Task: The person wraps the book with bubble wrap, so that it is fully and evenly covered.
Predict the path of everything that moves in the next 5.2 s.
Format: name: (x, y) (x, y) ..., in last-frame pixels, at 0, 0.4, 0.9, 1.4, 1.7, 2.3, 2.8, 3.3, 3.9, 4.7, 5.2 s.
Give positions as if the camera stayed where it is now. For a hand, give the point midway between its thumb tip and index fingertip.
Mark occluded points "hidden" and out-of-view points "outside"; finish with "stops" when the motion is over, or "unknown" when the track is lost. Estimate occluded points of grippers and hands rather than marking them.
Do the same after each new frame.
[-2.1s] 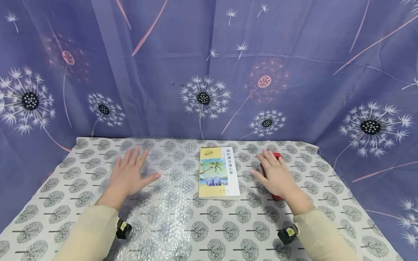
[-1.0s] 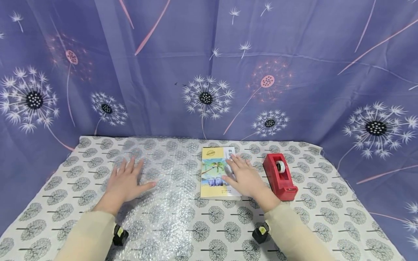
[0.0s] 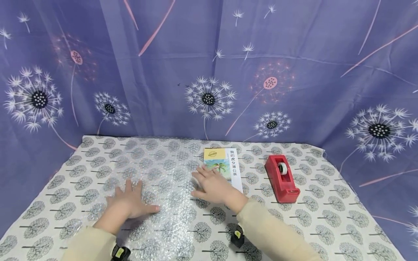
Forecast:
clear bubble wrap sheet: (155, 197) (154, 196) (154, 192) (154, 186) (153, 185) (150, 185) (148, 186) (148, 186) (146, 186) stops
left hand: (152, 194) (152, 199) (151, 196) (150, 191) (149, 189) (144, 189) (142, 192) (142, 192) (141, 190) (160, 172) (170, 172)
right hand: (194, 183) (185, 194) (184, 192) unknown

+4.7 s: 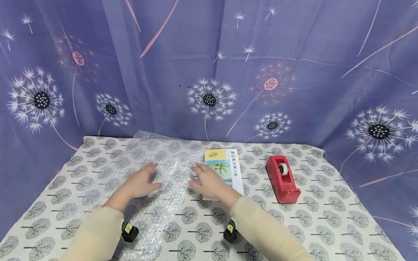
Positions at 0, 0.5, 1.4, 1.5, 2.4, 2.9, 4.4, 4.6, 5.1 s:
left hand: (161, 173) (172, 173) (186, 173) (187, 173) (201, 170) (210, 170) (215, 169) (216, 169) (209, 166)
right hand: (192, 174) (199, 174) (210, 175) (212, 175) (227, 172) (236, 170) (243, 170) stops

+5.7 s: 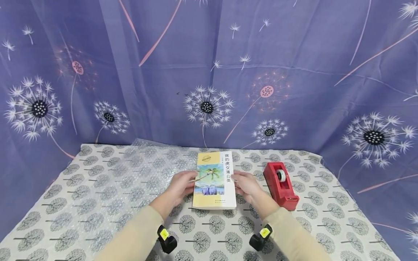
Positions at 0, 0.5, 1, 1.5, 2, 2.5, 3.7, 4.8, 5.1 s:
yellow and white paperback book: (215, 179) (206, 179) (199, 179) (192, 180) (186, 182) (179, 183) (162, 181) (148, 183) (148, 184)
left hand: (198, 173) (190, 173) (182, 173) (173, 173) (167, 174) (159, 175) (144, 175) (134, 176) (134, 179)
right hand: (233, 175) (225, 175) (219, 176) (211, 177) (205, 178) (199, 179) (182, 177) (168, 179) (171, 179)

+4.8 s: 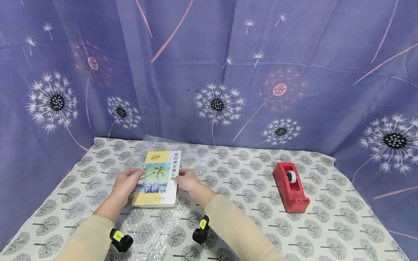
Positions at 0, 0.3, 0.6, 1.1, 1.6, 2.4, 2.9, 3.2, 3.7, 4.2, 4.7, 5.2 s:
yellow and white paperback book: (157, 178) (157, 179) (157, 178) (154, 178) (154, 178) (155, 178) (158, 179) (162, 178) (166, 178) (172, 178) (177, 179) (180, 181)
clear bubble wrap sheet: (153, 191) (153, 191) (153, 191) (153, 191) (153, 191) (153, 191) (156, 191) (160, 190) (164, 190) (171, 191) (176, 192) (180, 192)
left hand: (144, 171) (143, 173) (142, 176) (142, 178) (141, 175) (140, 181) (144, 180) (147, 180) (152, 179) (158, 180) (165, 180) (170, 179)
right hand: (177, 175) (180, 175) (179, 177) (174, 179) (180, 176) (180, 190) (184, 190) unknown

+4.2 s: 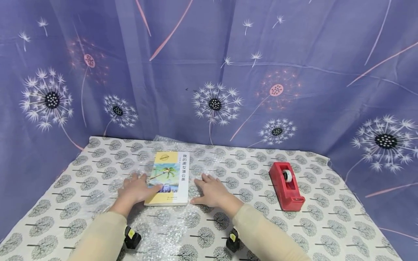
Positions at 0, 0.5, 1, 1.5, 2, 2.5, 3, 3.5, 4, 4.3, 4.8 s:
yellow and white paperback book: (169, 178) (175, 179) (178, 180) (186, 180) (192, 180) (198, 180) (204, 180) (208, 180) stops
clear bubble wrap sheet: (168, 190) (173, 191) (177, 192) (184, 192) (190, 192) (196, 192) (202, 192) stops
left hand: (155, 179) (162, 180) (167, 179) (175, 178) unknown
right hand: (195, 190) (202, 191) (207, 192) (214, 192) (221, 192) (227, 193) (233, 193) (238, 192) (237, 198) (236, 212) (233, 223)

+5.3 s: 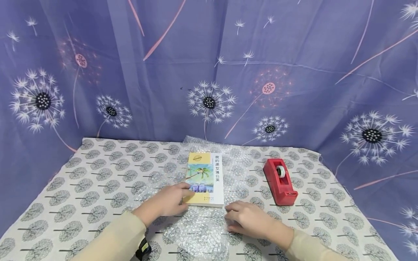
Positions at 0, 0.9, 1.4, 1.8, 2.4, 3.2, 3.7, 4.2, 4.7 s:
clear bubble wrap sheet: (201, 190) (200, 186) (200, 185) (199, 184) (200, 182) (200, 179) stops
left hand: (194, 199) (195, 198) (196, 192) (196, 197) (189, 196) (193, 179) (199, 192) stops
right hand: (228, 224) (226, 208) (218, 205) (217, 199) (220, 194) (221, 190) (221, 179) (214, 189) (208, 194)

